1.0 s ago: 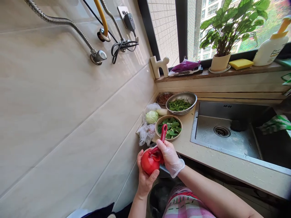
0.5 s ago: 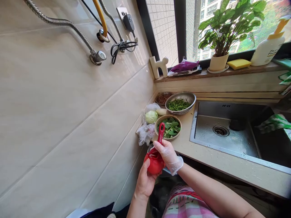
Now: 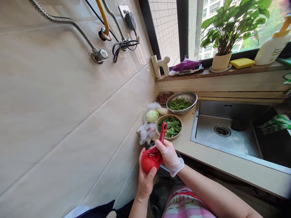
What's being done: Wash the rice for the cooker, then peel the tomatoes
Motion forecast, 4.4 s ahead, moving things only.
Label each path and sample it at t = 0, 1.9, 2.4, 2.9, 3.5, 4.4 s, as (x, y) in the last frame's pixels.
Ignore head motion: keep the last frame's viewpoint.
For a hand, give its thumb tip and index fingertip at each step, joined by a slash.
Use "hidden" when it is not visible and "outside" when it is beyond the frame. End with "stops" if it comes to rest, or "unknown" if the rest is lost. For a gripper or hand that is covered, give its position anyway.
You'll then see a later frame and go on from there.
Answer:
red vegetable peeler: (161, 139) (161, 141) (163, 140) (162, 138) (161, 138) (162, 149)
left hand: (153, 166)/(145, 151) (147, 162)/(151, 153) (152, 162)/(146, 151) (146, 158)/(146, 150) (149, 161)/(142, 152) (144, 162)/(153, 157)
right hand: (155, 140)/(155, 146) (154, 143)/(155, 147) (157, 140)/(156, 146) (156, 140)/(155, 146) (156, 138)/(156, 145) (158, 151)/(160, 154)

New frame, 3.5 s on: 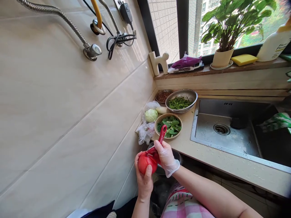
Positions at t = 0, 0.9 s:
red vegetable peeler: (161, 140) (161, 150)
left hand: (148, 164)/(140, 154) (143, 165)/(152, 159)
right hand: (155, 140)/(155, 147) (158, 152)/(160, 154)

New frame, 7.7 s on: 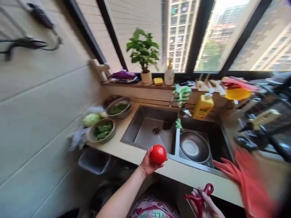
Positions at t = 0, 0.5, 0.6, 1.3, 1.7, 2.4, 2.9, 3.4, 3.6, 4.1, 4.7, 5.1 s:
red tomato: (158, 154) (88, 186) (81, 186) (64, 167) (63, 168) (57, 170) (55, 171) (52, 169) (52, 168) (52, 172) (53, 169) (51, 171)
red vegetable peeler: (201, 199) (115, 172) (107, 172) (72, 153) (69, 153) (61, 152) (59, 151) (60, 149) (60, 148) (63, 148) (63, 149) (56, 150)
left hand: (152, 146)/(162, 148) (79, 186)/(95, 176) (76, 187)/(90, 174) (69, 171)/(66, 161) (69, 171)/(61, 164) (64, 174)/(55, 162) (60, 178)/(54, 164) (48, 175)/(55, 162) (44, 173)/(57, 159) (41, 171)/(60, 163) (39, 173)/(60, 162) (39, 173)/(58, 164)
right hand: (202, 193)/(200, 193) (112, 167)/(117, 168) (105, 166)/(109, 167) (67, 150)/(75, 153) (62, 151)/(68, 154) (52, 152)/(60, 155) (49, 151)/(58, 156) (52, 147)/(60, 153) (51, 147)/(60, 152) (53, 147)/(63, 152) (55, 147)/(63, 151) (47, 150)/(56, 155)

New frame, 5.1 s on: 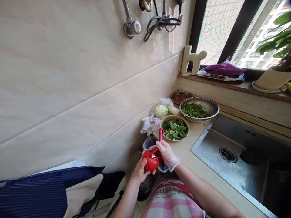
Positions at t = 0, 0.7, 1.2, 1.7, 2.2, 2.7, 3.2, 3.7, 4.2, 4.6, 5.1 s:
red tomato: (151, 160) (152, 160) (152, 160) (152, 162) (153, 161) (152, 163) (150, 158) (153, 158) (152, 157) (153, 155) (151, 158)
red vegetable peeler: (160, 143) (163, 142) (165, 142) (164, 143) (166, 143) (164, 142) (169, 142) (164, 143) (164, 140) stops
left hand: (145, 158)/(151, 153) (146, 157)/(150, 152) (143, 154)/(152, 153) (148, 163)/(151, 153) (150, 164)/(151, 152) (144, 155)/(158, 160) (146, 154)/(149, 151) (148, 151)/(153, 149) (146, 150)/(152, 148) (151, 159)/(151, 148) (144, 154)/(155, 159)
right hand: (156, 141)/(156, 146) (159, 140)/(159, 145) (161, 139)/(159, 145) (161, 140)/(161, 145) (162, 141)/(160, 147) (161, 140)/(160, 145) (167, 138)/(165, 143) (162, 138)/(161, 144) (162, 137)/(160, 143) stops

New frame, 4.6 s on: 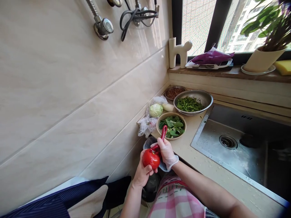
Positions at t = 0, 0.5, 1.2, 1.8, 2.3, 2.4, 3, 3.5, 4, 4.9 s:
red tomato: (151, 159) (150, 163) (148, 155) (145, 159) (147, 159) (148, 160) (148, 159) (147, 162) (144, 166) (142, 164)
red vegetable peeler: (161, 140) (160, 141) (164, 143) (162, 146) (160, 146) (160, 145) (160, 149) (162, 152) (161, 155) (164, 150)
left hand: (149, 165)/(149, 152) (142, 161)/(154, 162) (151, 156)/(144, 149) (148, 159)/(139, 153) (151, 162)/(143, 156) (150, 160)/(144, 157) (147, 161)/(146, 155) (141, 166)/(150, 157) (140, 171)/(145, 158) (138, 175)/(143, 153)
right hand: (158, 137)/(158, 142) (156, 138)/(157, 143) (162, 140)/(159, 143) (157, 146)/(158, 149) (157, 147)/(159, 149) (156, 146)/(158, 148) (158, 150)/(160, 151) (159, 151)/(159, 152) (156, 157)/(157, 152) (164, 144)/(164, 147)

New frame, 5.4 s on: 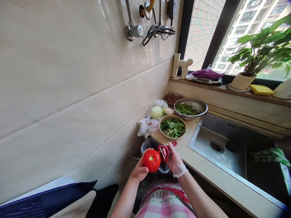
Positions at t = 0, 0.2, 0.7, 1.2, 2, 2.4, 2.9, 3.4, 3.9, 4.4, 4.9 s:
red tomato: (151, 160) (153, 157) (157, 158) (156, 160) (157, 160) (157, 160) (160, 158) (160, 159) (161, 156) (162, 156) (160, 155)
red vegetable peeler: (168, 149) (173, 147) (175, 149) (170, 145) (171, 144) (172, 144) (177, 142) (175, 141) (177, 140) stops
left hand: (147, 171)/(151, 151) (153, 162)/(153, 149) (156, 165)/(155, 149) (157, 169)/(153, 149) (153, 166)/(156, 149) (152, 163)/(156, 150) (157, 167)/(154, 147) (158, 166)/(159, 149) (160, 164)/(158, 147) (158, 162)/(161, 147) (152, 149)/(161, 148)
right hand: (170, 142)/(169, 146) (172, 143)/(173, 146) (174, 143)/(173, 147) (168, 143)/(165, 146) (168, 140)/(168, 147) (169, 139)/(168, 147) (174, 138)/(172, 145) (172, 137)/(171, 144) (173, 136)/(173, 143) (174, 134)/(173, 142) (176, 136)/(173, 141)

